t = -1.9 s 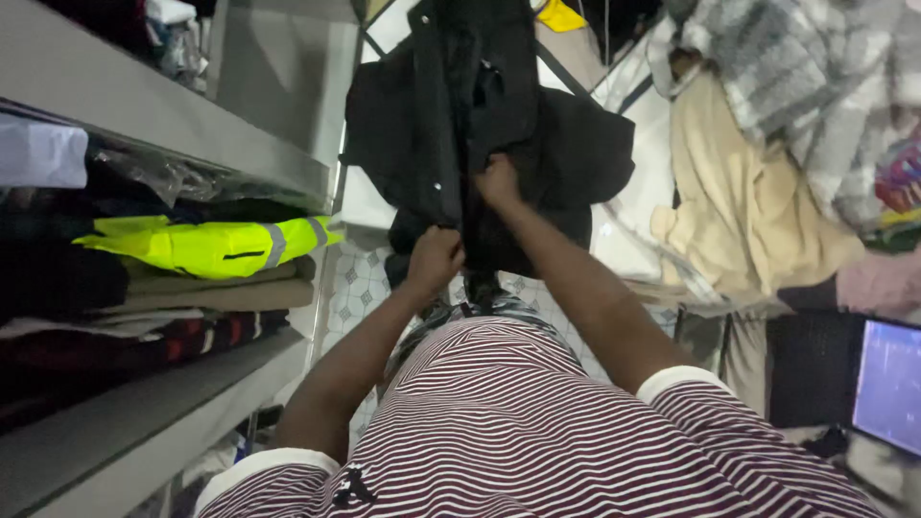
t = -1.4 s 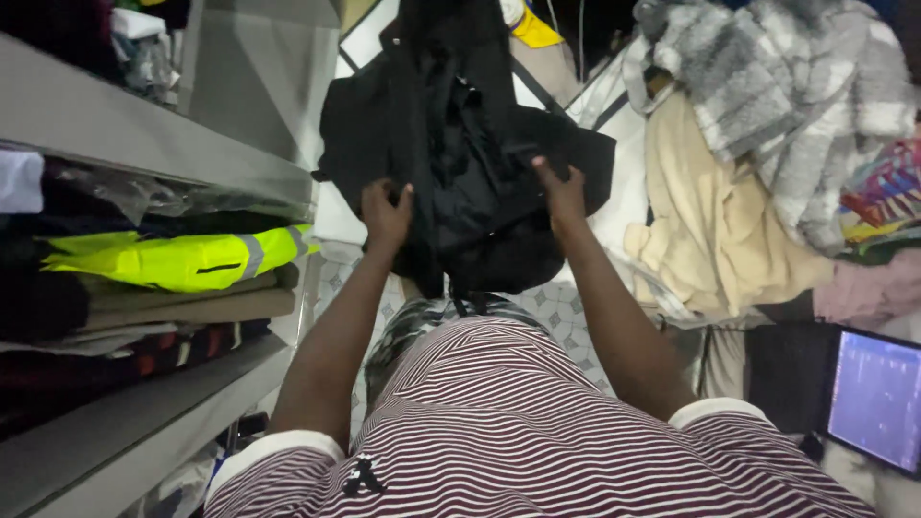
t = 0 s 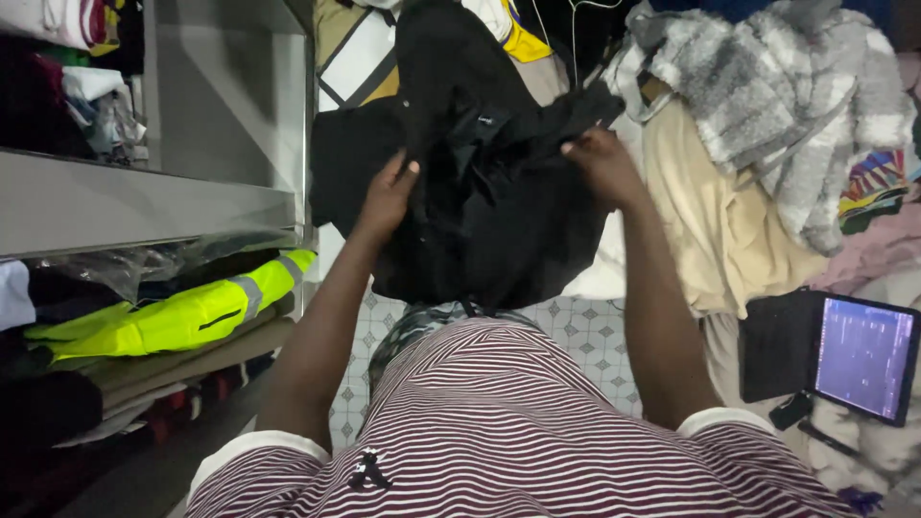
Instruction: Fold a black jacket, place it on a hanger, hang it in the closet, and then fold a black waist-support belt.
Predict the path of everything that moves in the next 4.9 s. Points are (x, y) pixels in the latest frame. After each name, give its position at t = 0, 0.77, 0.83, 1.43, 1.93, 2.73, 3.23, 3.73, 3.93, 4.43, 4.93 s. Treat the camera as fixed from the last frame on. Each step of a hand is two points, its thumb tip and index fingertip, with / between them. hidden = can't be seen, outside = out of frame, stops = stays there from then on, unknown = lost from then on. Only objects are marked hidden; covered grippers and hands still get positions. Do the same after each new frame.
black hooded jacket: (463, 180) (447, 144) (445, 145) (440, 144) (430, 145) (447, 134) (445, 142) (441, 148) (443, 139) (447, 136) (451, 132)
left hand: (418, 165)/(407, 149) (435, 242)/(414, 232) (438, 251)/(410, 234) (432, 265)/(418, 254) (455, 261)/(452, 234) (487, 248)/(487, 250) (456, 268)/(456, 266) (455, 252)/(462, 253) (460, 243)/(469, 245) (475, 236)/(470, 237) (470, 236)/(457, 234)
right hand: (566, 146)/(581, 146) (459, 232)/(483, 190) (458, 239)/(483, 190) (581, 213)/(577, 208) (520, 212)/(521, 201) (528, 209)/(541, 206) (522, 226)/(531, 218) (482, 250)/(492, 246) (473, 259)/(476, 247) (470, 238)/(493, 243) (499, 210)/(496, 208)

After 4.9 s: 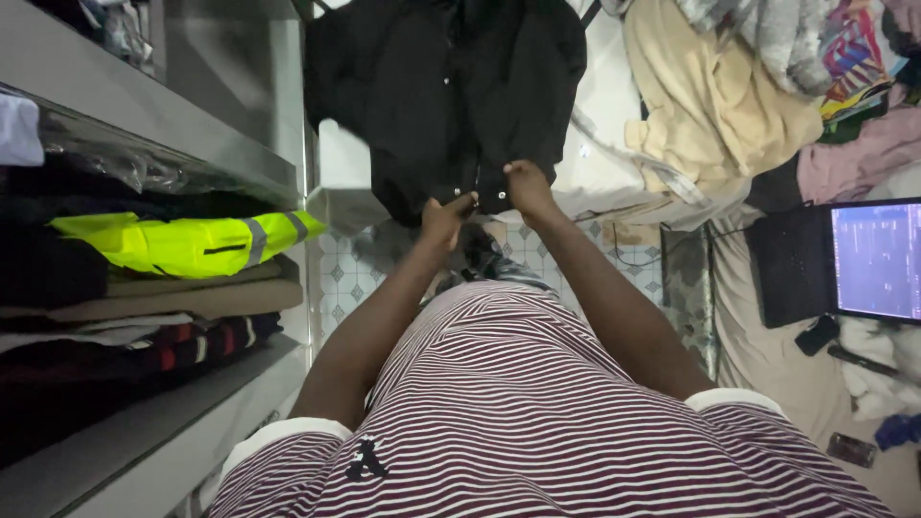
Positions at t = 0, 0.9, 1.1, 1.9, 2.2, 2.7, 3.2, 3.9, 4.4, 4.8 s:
left hand: (476, 196)/(464, 195) (464, 204)/(464, 203) (458, 199)/(460, 200) (468, 192)/(459, 193) (471, 200)/(454, 193) (467, 204)/(455, 192) (460, 185)/(461, 189) (467, 195)/(469, 199) (464, 184)/(468, 189) (466, 186)/(466, 190)
right hand: (505, 170)/(502, 169) (487, 203)/(478, 211) (487, 202)/(495, 195) (492, 201)/(498, 186) (491, 201)/(499, 185) (484, 199)/(495, 185) (481, 189)/(494, 181) (488, 188)/(499, 182) (482, 196)/(492, 172) (485, 199)/(483, 190)

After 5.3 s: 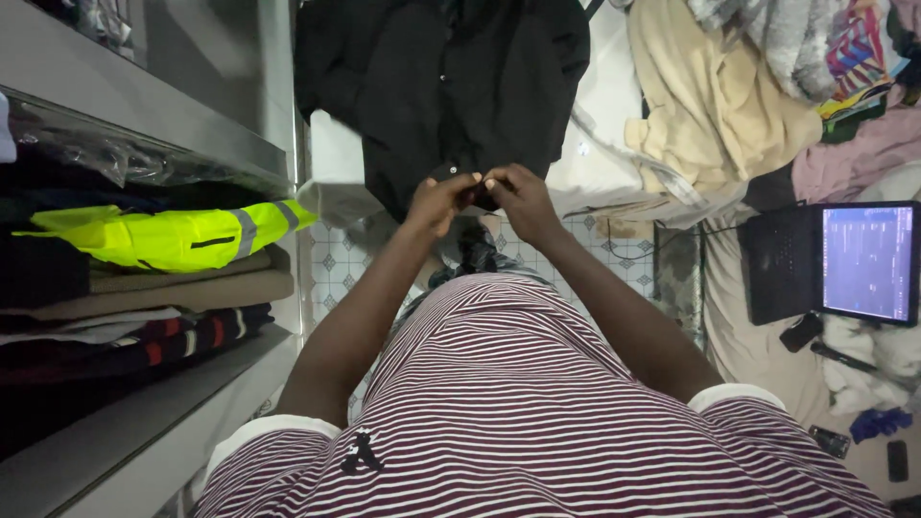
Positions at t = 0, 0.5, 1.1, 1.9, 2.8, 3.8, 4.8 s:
left hand: (475, 178)/(474, 185) (466, 170)/(468, 178) (460, 162)/(469, 172) (469, 157)/(465, 166) (471, 154)/(466, 167) (472, 159)/(460, 168) (480, 210)/(475, 223)

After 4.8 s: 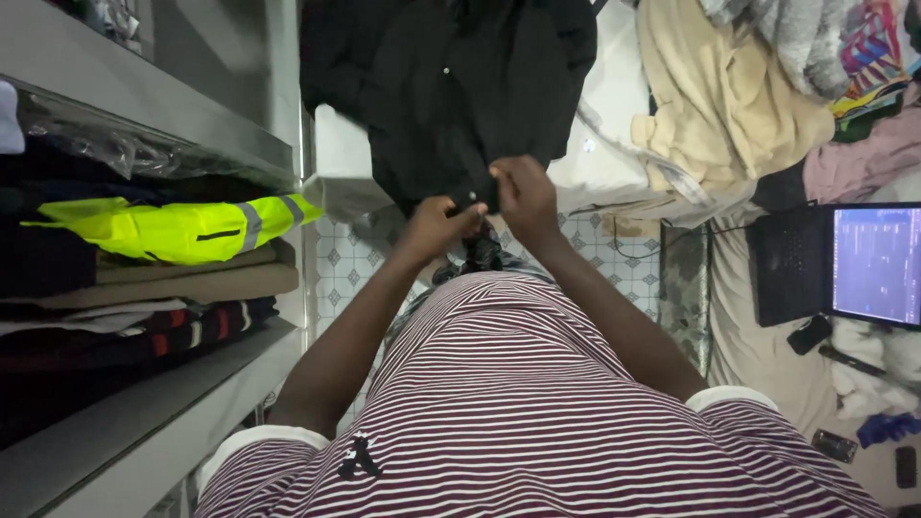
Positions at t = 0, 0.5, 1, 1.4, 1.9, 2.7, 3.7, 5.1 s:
black hooded jacket: (458, 83) (461, 91) (472, 98) (467, 101) (461, 99) (473, 68) (483, 44) (486, 51)
left hand: (481, 207)/(476, 220) (481, 214)/(479, 219) (484, 247)/(480, 244) (463, 253)/(457, 242) (448, 268)/(437, 263) (450, 263)/(432, 272) (462, 53)/(470, 82) outside
right hand: (498, 173)/(496, 166) (487, 164)/(488, 158) (505, 101)/(507, 98) (497, 60)/(497, 57) (498, 21)/(501, 18) (504, 45)/(503, 33) outside outside

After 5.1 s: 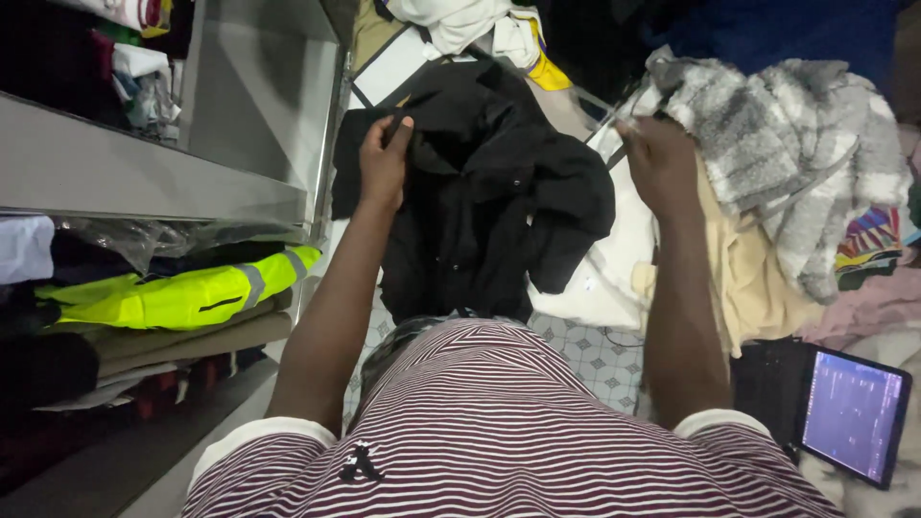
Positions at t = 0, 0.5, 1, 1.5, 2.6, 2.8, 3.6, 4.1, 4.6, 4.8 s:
black hooded jacket: (468, 194) (471, 200) (474, 203) (474, 199) (490, 209) (490, 210) (477, 208) (479, 209) (485, 191) (485, 194)
white wire hanger: (602, 109) (500, 143) (491, 125) (454, 98) (482, 155) (473, 147) (462, 176) (457, 175) (517, 89) (511, 106)
left hand: (408, 123)/(404, 119) (468, 138)/(461, 131) (471, 120)/(480, 112) (423, 104)/(425, 108) (470, 155)/(463, 151) (481, 146)/(482, 140) (437, 166)/(437, 137) (445, 169)/(441, 133) (403, 123)/(379, 90) (453, 176)/(440, 162)
right hand: (620, 128)/(629, 138) (529, 151)/(531, 141) (497, 122)/(511, 107) (508, 132)/(515, 139) (577, 156)/(573, 143) (498, 199)/(497, 182) (522, 183)/(522, 166) (467, 191)/(467, 182) (554, 41)/(548, 49) (517, 105)/(515, 93)

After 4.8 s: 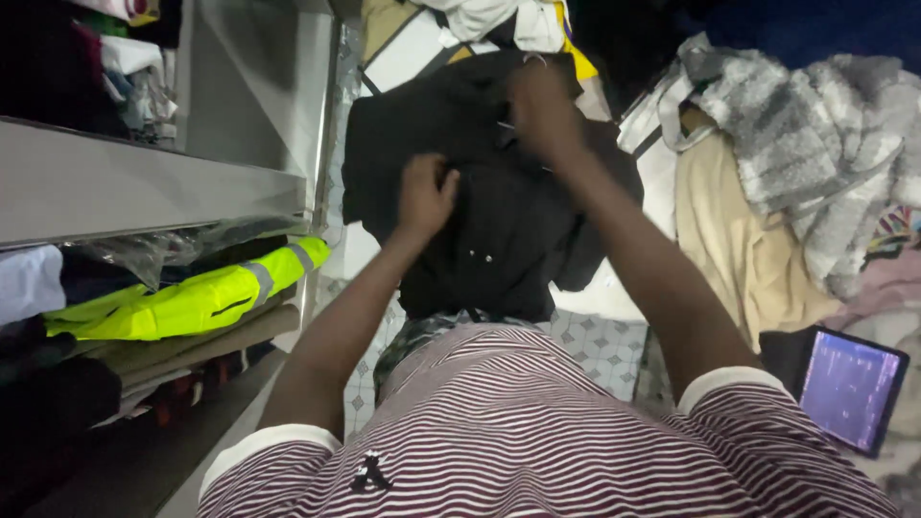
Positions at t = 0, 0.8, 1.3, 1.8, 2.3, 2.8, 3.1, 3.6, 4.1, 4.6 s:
black hooded jacket: (486, 190) (485, 180) (482, 174) (481, 180) (478, 180) (488, 175) (488, 165) (508, 134) (494, 124) (477, 135)
white wire hanger: (512, 98) (510, 84) (510, 84) (510, 84) (510, 84) (510, 84) (510, 84) (518, 21) hidden hidden
left hand: (453, 174)/(439, 159) (490, 232)/(487, 219) (486, 216)/(486, 196) (488, 231)/(485, 219) (478, 260)/(471, 256) (397, 160)/(346, 142) (426, 115)/(399, 54) (407, 52)/(399, 23) unknown
right hand: (519, 98)/(516, 85) (502, 169)/(508, 161) (519, 132)/(518, 129) (524, 82)/(519, 77) (520, 140)/(553, 117) (582, 154)/(625, 138) (559, 138)/(591, 99) (617, 69)/(646, 63) (576, 49)/(578, 49) (511, 226)/(513, 217)

